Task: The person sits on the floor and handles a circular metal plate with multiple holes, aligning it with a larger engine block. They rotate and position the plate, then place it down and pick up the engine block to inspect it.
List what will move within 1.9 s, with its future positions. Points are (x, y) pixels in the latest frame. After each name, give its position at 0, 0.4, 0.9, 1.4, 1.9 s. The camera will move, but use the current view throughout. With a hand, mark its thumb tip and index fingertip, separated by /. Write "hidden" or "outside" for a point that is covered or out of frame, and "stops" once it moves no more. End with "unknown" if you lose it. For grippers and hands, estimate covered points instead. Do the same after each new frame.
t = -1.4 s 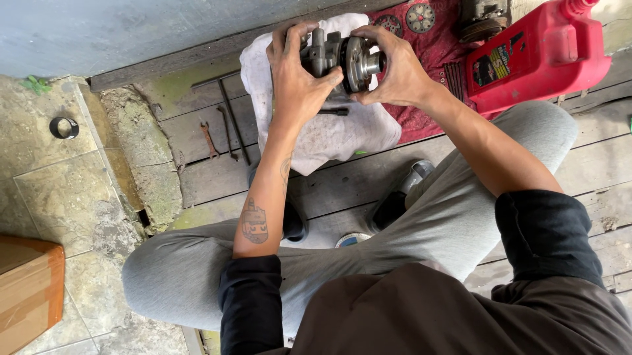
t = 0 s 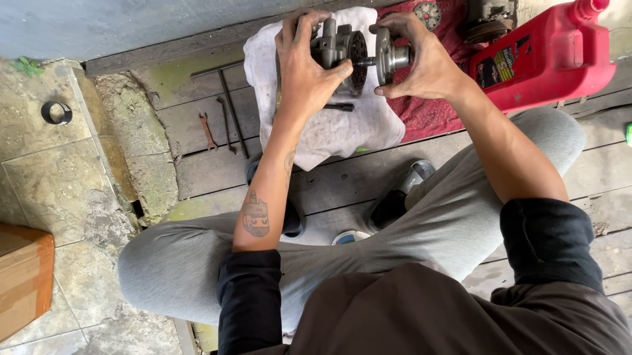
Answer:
round metal plate with holes: (389, 57) (411, 47) (430, 27) (427, 18) (441, 12)
left hand: (344, 66)/(329, 19) (345, 64)/(330, 17) (355, 57)/(329, 4) (354, 47)/outside (319, 18)/outside
right hand: (382, 93)/(382, 25) (402, 84)/(404, 12) (458, 43)/outside outside outside

